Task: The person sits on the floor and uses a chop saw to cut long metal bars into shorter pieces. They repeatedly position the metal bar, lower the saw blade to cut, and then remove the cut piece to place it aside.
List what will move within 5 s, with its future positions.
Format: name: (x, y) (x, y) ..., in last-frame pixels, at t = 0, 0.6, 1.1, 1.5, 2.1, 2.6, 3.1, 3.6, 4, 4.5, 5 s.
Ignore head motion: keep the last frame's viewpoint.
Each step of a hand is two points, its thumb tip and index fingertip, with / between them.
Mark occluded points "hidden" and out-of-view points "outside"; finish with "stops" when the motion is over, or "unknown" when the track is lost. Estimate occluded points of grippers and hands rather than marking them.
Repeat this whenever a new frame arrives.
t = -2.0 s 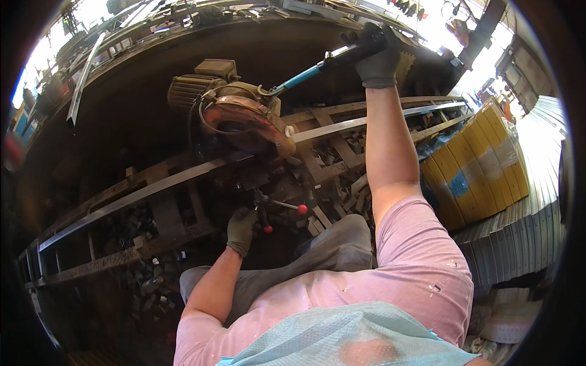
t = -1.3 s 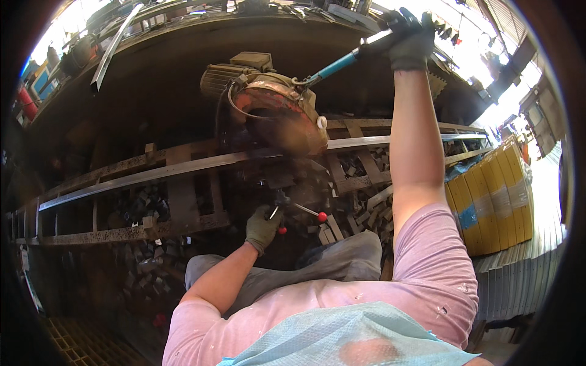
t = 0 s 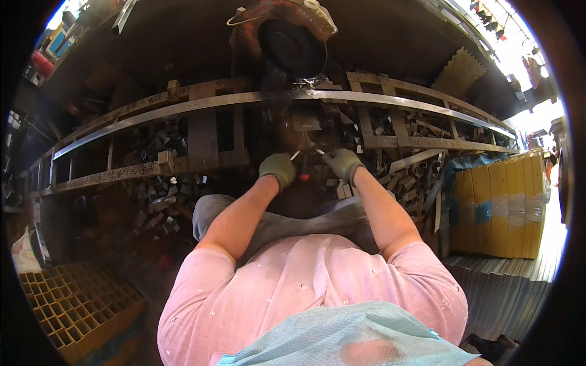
square metal bar piece: (174, 110) (174, 110) (174, 110) (179, 108) (184, 105) (143, 150) (177, 128) (273, 46) (251, 65) (165, 78) (138, 9)
left hand: (292, 169)/(285, 166) (337, 180)/(335, 174) (316, 207)/(322, 201) (226, 100)/(233, 100) (204, 97)/(212, 90) (146, 142)/(157, 124) (175, 114)/(186, 103) (283, 44)/(297, 39) (254, 47)/(263, 49) (220, 182)/(223, 172) (141, 52)/(147, 56)
right hand: (316, 156)/(324, 158) (320, 151)/(326, 137) (357, 141)/(348, 129) (386, 164)/(377, 157) (342, 136)/(350, 112) (359, 144)/(360, 122) (431, 190)/(435, 175) (452, 258)/(460, 250) (379, 243)/(394, 233) (249, 215)/(247, 176) (313, 201)/(316, 178)

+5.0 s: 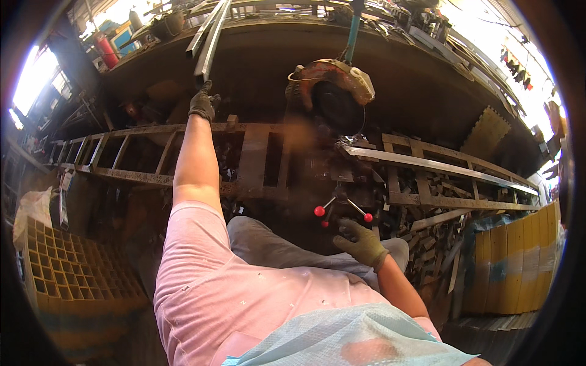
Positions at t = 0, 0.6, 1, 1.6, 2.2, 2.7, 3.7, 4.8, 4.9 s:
square metal bar piece: (211, 41) (230, 21) (230, 21) (230, 21) (230, 21) (230, 21) (230, 21) hidden hidden
long square metal bar: (440, 167) (439, 165) (428, 161) (429, 174) (426, 196) (390, 182) (377, 150) (309, 148) (312, 147)
left hand: (210, 82)/(214, 87) (237, 202)/(232, 193) (237, 203)/(235, 191) (347, 177)/(359, 151) (237, 190)/(240, 168) (247, 174)/(247, 153) (253, 143)/(256, 131) (263, 146)/(263, 142) (279, 145)/(280, 141)
right hand: (337, 241)/(342, 222) (408, 157)/(399, 161) (399, 150)/(391, 155) (380, 158)/(377, 163) (447, 201)/(436, 186) (392, 175)/(383, 170) (390, 183)/(391, 168) (418, 210)/(413, 204) (411, 207)/(405, 202)

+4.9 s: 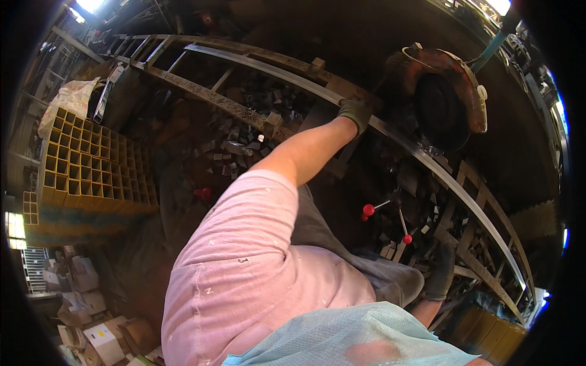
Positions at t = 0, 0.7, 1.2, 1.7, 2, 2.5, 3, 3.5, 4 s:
vise handle with red knobs: (395, 206) (394, 205) (391, 211) (385, 213) (383, 207) (396, 207) (396, 206) (393, 201) (389, 205)
long square metal bar: (389, 131) (374, 122) (368, 120) (374, 127) (385, 133) (377, 122) stops
left hand: (358, 113)/(360, 108) (303, 82)/(303, 78) (289, 76)/(289, 71) (286, 73)/(288, 65) (310, 92)/(314, 75) (396, 227)/(406, 216) (415, 243)/(420, 233) (373, 210)/(369, 202) (342, 116)/(345, 106)
right hand: (447, 252)/(444, 242) (406, 247)/(417, 238) (391, 236)/(409, 228) (375, 236)/(380, 239) (349, 237)/(351, 233) (337, 243)/(335, 233) (404, 257)/(413, 250) (398, 217)/(403, 212) (389, 216)/(392, 211)

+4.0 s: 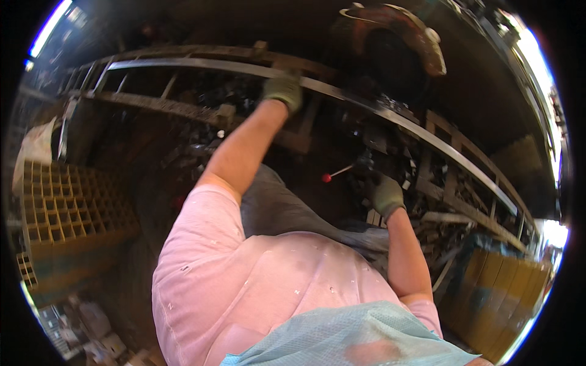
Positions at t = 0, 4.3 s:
left hand: (294, 91)/(296, 81) (361, 161)/(363, 160)

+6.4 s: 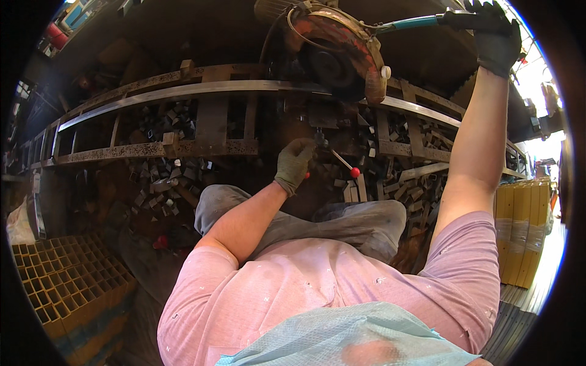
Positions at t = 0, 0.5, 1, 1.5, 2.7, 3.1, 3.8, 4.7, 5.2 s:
chop saw head with blue lever: (337, 50) (337, 52) (338, 54) (375, 57) (379, 56) (367, 52) (313, 28) (311, 19) (311, 19)
left hand: (312, 147)/(314, 143) (312, 145)/(313, 142) (312, 146)/(313, 144) (307, 147)/(308, 143) (305, 147)/(307, 142) (307, 147)/(309, 143) (317, 152)/(316, 144) (314, 156)/(310, 149) (341, 171)/(341, 165)

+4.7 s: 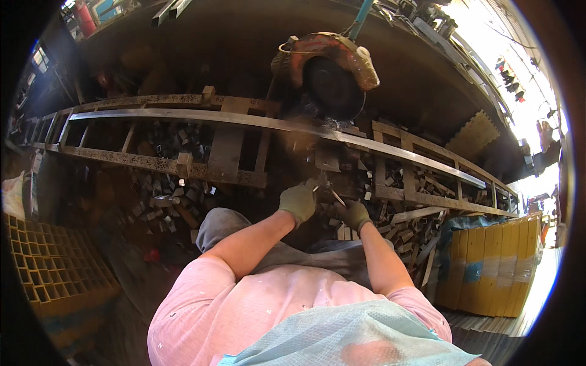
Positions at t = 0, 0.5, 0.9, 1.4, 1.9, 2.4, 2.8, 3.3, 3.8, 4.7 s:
square metal bar piece: (197, 114) (197, 114) (197, 114) (204, 115) (201, 119) (201, 163) (309, 118) (339, 133) (246, 84) outside
left hand: (315, 195)/(312, 188) (338, 210)/(338, 205) (307, 246)/(302, 239) (201, 107)/(200, 112) (193, 122)/(189, 111) (211, 142)/(222, 133) (359, 146)/(367, 146) (354, 125)/(362, 131) (286, 185)/(287, 183) (236, 163)/(239, 155)
right hand: (333, 204)/(339, 205) (292, 217)/(296, 199) (339, 195)/(338, 199) (339, 203)/(349, 190) (355, 173)/(371, 146) (394, 224)/(401, 209) (441, 289)/(451, 281) (408, 309)/(418, 301) (279, 230)/(287, 200) (386, 170)/(378, 171)

